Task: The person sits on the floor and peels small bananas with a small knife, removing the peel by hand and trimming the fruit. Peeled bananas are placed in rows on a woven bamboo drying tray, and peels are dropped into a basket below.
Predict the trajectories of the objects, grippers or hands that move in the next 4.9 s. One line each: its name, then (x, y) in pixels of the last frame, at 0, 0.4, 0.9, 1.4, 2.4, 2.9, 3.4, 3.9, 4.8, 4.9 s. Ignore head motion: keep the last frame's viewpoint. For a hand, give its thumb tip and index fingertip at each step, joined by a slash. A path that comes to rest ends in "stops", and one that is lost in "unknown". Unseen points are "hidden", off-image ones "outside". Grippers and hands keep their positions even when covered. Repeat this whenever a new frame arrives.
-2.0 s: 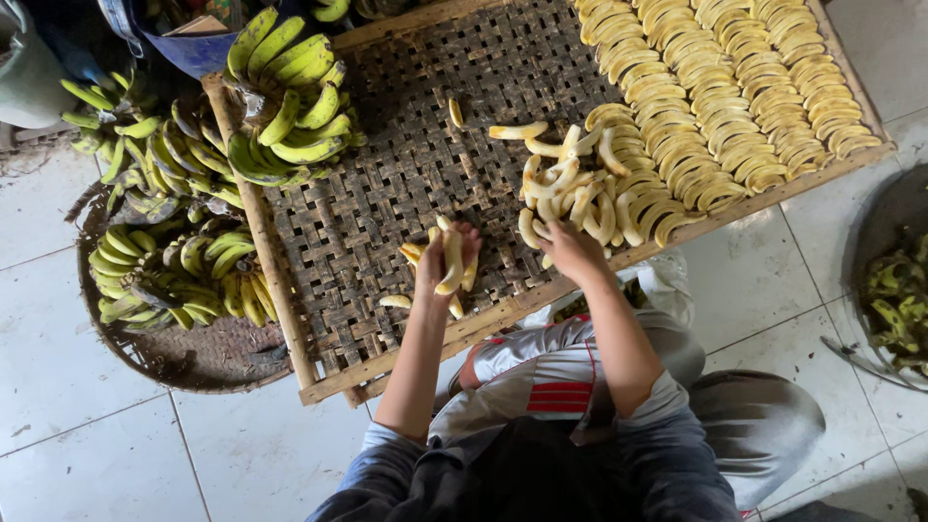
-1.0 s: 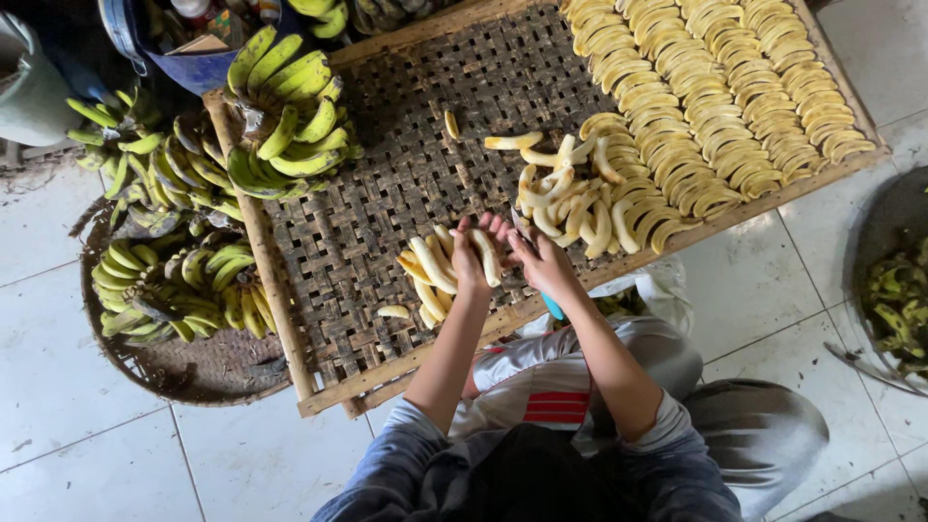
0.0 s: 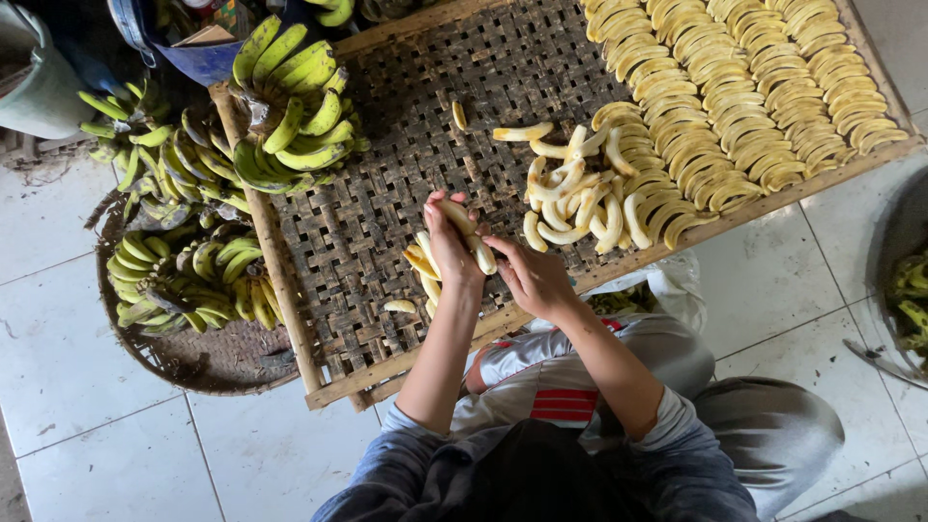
small knife with teal handle: (515, 261) (533, 262) (555, 262) hidden hidden hidden (557, 274) (555, 269) (527, 276) (525, 277)
peeled banana: (467, 233) (488, 256) (483, 280) (467, 260) hidden hidden hidden hidden hidden hidden
peeled banana: (612, 225) (612, 225) (612, 225) (612, 211) (462, 220) (452, 222) (481, 245) (485, 262) (458, 248) (458, 248)
peeled banana: (632, 220) (632, 220) (632, 220) (632, 220) (632, 220) (632, 220) (632, 220) (632, 220) (628, 213) (620, 202)
left hand: (427, 206)/(442, 197) (448, 219)/(467, 214) (468, 235)/(489, 231) (438, 238)/(432, 222) (424, 204)/(418, 181) (410, 203)/(420, 188) (445, 213)/(458, 204) (463, 233)/(475, 224) (427, 235)/(418, 217) (427, 230)/(427, 210)
right hand: (502, 261)/(491, 237) (499, 257)/(493, 232) (506, 259)/(491, 234) (587, 204)/(632, 190) (510, 246)/(506, 226) (503, 263)/(494, 236) (503, 258)/(496, 233) (499, 258)/(493, 236) (617, 214)/(641, 213) (604, 207)/(624, 212)

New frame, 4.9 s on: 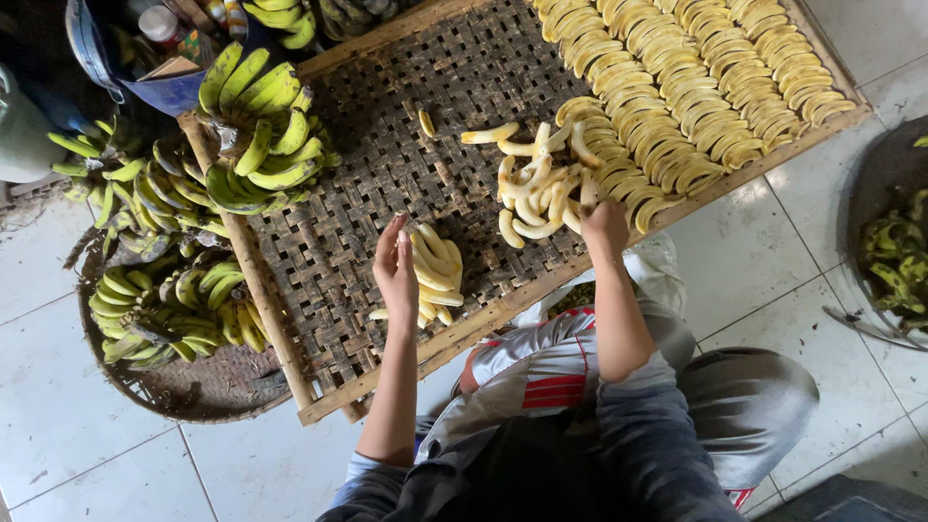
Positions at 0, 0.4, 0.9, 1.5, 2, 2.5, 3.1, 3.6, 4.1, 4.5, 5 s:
small knife with teal handle: (503, 272) (494, 276) (461, 264) (478, 262) (504, 260) (528, 259) (548, 246) (562, 236) (468, 248) (464, 257) hidden
peeled banana: (589, 191) (449, 246) (414, 226) (445, 240) (452, 256) (456, 272) (413, 237) (393, 231) stops
peeled banana: hidden (573, 219) (573, 219) (573, 219) (573, 219) (573, 219) (570, 201) (558, 181) (420, 226) (418, 223) (432, 232)
left hand: (404, 235)/(403, 216) (406, 230)/(430, 201) (364, 232)/(381, 207) (393, 232)/(411, 219) (409, 235)/(424, 232) (436, 236)/(446, 236) (406, 240)/(402, 224) (426, 225)/(425, 210) (386, 214)/(382, 196) (375, 213)/(382, 193) (395, 212)/(404, 203)
right hand: (575, 198)/(595, 201) (468, 253)/(474, 270) (467, 271)/(454, 244) (478, 265)/(469, 240) (475, 264)/(464, 239) (471, 260)/(463, 238) (538, 192)/(580, 171) (549, 195)/(550, 206) (474, 257)/(468, 242) (470, 267)/(461, 239) (471, 265)/(466, 240)

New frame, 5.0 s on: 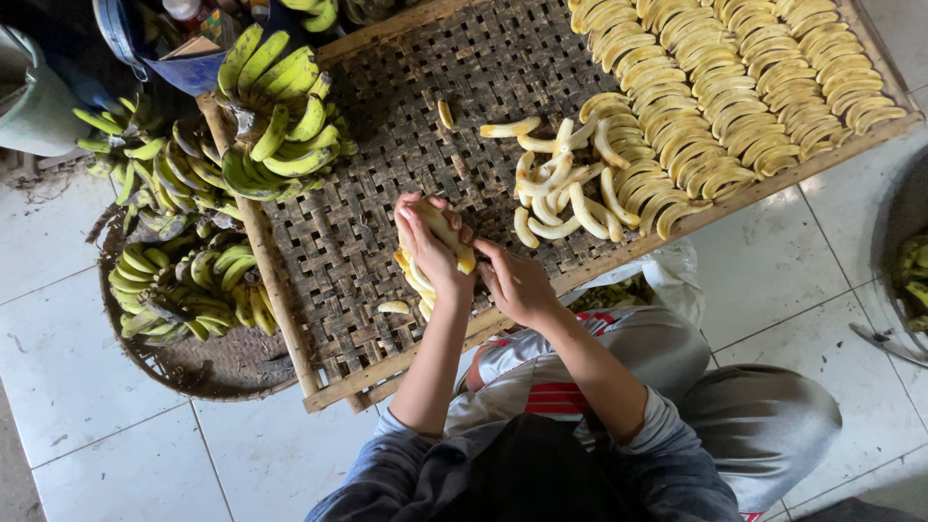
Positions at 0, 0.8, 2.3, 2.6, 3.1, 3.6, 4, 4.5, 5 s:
small knife with teal handle: hidden hidden (541, 223) (666, 203) (523, 249) (477, 267) (480, 267) (507, 268) (532, 269)
peeled banana: (442, 232) (475, 267) (445, 237) (445, 237) hidden hidden hidden hidden hidden
peeled banana: (583, 212) (583, 212) (492, 256) (492, 256) (459, 230) (427, 232) (431, 236) (462, 248) (477, 263)
left hand: (407, 208)/(416, 200) (451, 238)/(466, 228) (466, 231)/(498, 227) (467, 238)/(491, 229) (429, 210)/(429, 180) (380, 226)/(376, 205) (390, 227)/(383, 209) (425, 224)/(428, 207) (450, 232)/(461, 220)
right hand: (482, 266)/(478, 240) (484, 258)/(478, 231) (519, 239)/(528, 237) (654, 162)/(633, 175) (512, 251)/(514, 238) (485, 276)/(476, 249) (489, 274)/(481, 248) (494, 267)/(487, 244) (492, 266)/(485, 241)

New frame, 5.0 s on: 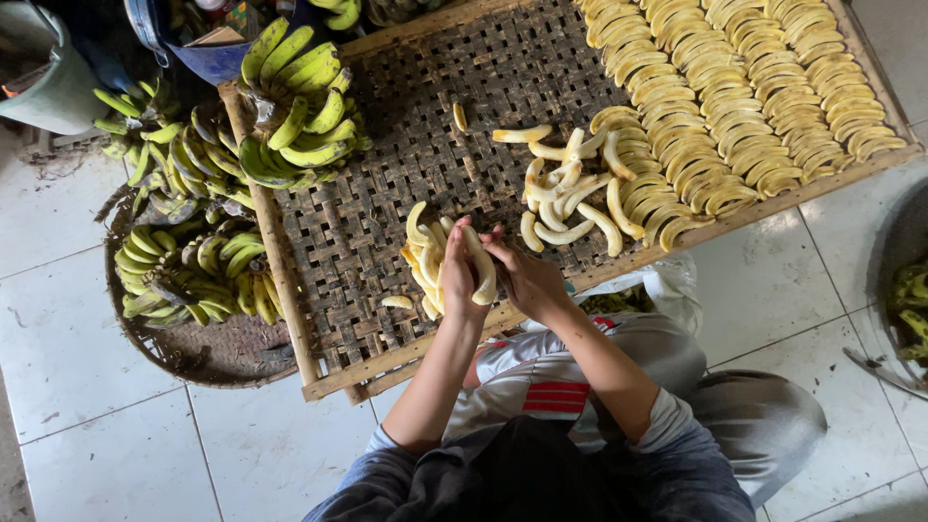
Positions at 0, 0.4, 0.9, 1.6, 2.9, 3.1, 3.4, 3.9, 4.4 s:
small knife with teal handle: (536, 271) (554, 274) (590, 214) (625, 263) (481, 254) (480, 259) (483, 256) hidden hidden
peeled banana: (481, 262) (489, 274) (461, 278) (465, 269) hidden hidden hidden hidden hidden
peeled banana: (603, 226) (603, 226) (590, 215) (600, 230) (432, 218) (437, 222) (443, 222) (460, 235) (471, 251)
peeled banana: (529, 232) (529, 232) (529, 232) (494, 230) stops
left hand: (457, 231)/(469, 220) (470, 243)/(482, 232) (448, 244)/(455, 233) (422, 281)/(440, 265) (394, 205)/(394, 182) (388, 204)/(388, 183) (403, 203)/(409, 190) (432, 208)/(447, 201) (449, 218)/(465, 215)
right hand: (497, 266)/(492, 241) (498, 264)/(492, 239) (570, 211)/(591, 202) (594, 226)/(599, 239) (489, 265)/(479, 237) (487, 268)/(478, 239) (485, 265)/(481, 237) (483, 267)/(477, 236) (492, 259)/(481, 231)

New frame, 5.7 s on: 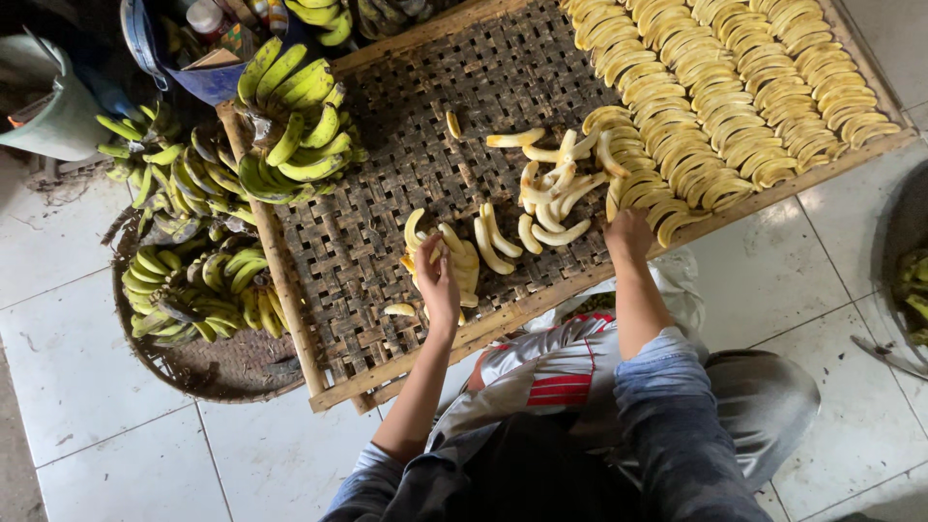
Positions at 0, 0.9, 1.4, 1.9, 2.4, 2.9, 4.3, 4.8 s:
small knife with teal handle: hidden (487, 267) (507, 268) (528, 270) (549, 272) hidden (601, 211) (564, 224)
peeled banana: (613, 200) (439, 238) (441, 236) (463, 250) (479, 271) (454, 291) hidden hidden
peeled banana: (561, 236) (561, 236) (561, 236) (561, 236) (561, 236) (561, 236) (593, 204) (562, 220)
left hand: (447, 250)/(441, 234) (383, 229)/(393, 204) (392, 222)/(401, 203) (425, 225)/(438, 213) (453, 243)/(464, 234) (445, 259)/(458, 250) (538, 238)/(527, 215) (548, 243)/(530, 209)
right hand: (597, 215)/(623, 209) (496, 277)/(486, 249) (492, 276)/(481, 248) (495, 271)/(486, 243) (487, 266)/(477, 240) (518, 241)/(523, 224) (573, 198)/(592, 198) (552, 224)/(568, 209)

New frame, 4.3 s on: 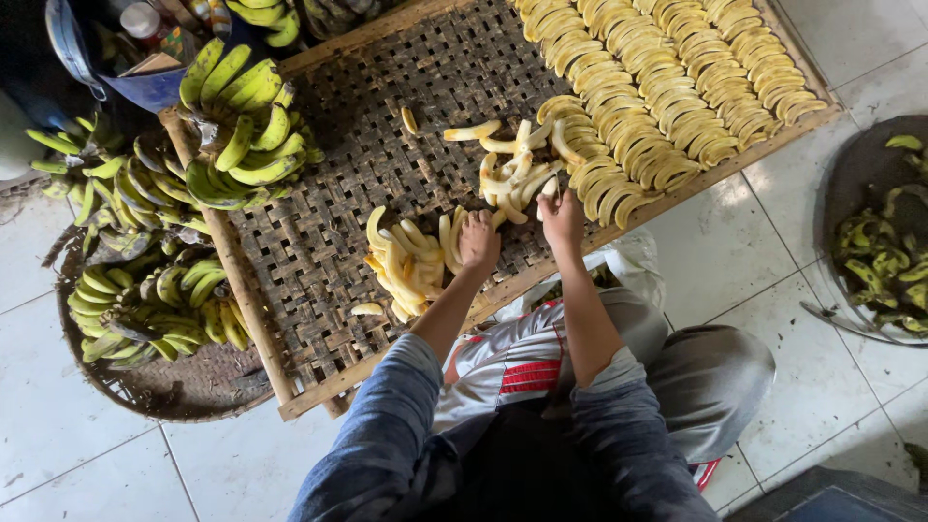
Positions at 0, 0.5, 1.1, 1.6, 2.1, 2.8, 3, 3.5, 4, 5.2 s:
small knife with teal handle: (558, 197) (524, 211) (480, 229) (446, 253) (475, 255) (512, 258) (523, 248) (532, 245) (539, 243) (446, 238)
peeled banana: (496, 219) (495, 218) (438, 229) (413, 228) (429, 232) (450, 255) (442, 254) (429, 236) (428, 224) hidden
peeled banana: (550, 190) (522, 208) (529, 223) (529, 223) (529, 223) (529, 223) (529, 223) (527, 221) (525, 222) (403, 219)
left hand: (501, 228)/(489, 206) (510, 232)/(490, 199) (413, 208)/(427, 200) (379, 220)/(394, 209) (399, 218)/(415, 212) (425, 231)/(443, 223) (421, 230)/(448, 223) (412, 232)/(409, 215) (459, 250)/(444, 232) (365, 210)/(373, 199)
right hand: (531, 185)/(549, 184) (513, 212)/(527, 197) (478, 237)/(477, 218) (454, 261)/(444, 236) (459, 255)/(447, 228) (463, 245)/(453, 225) (472, 231)/(468, 211) (511, 234)/(515, 205) (510, 226)/(517, 211) (459, 247)/(448, 230)

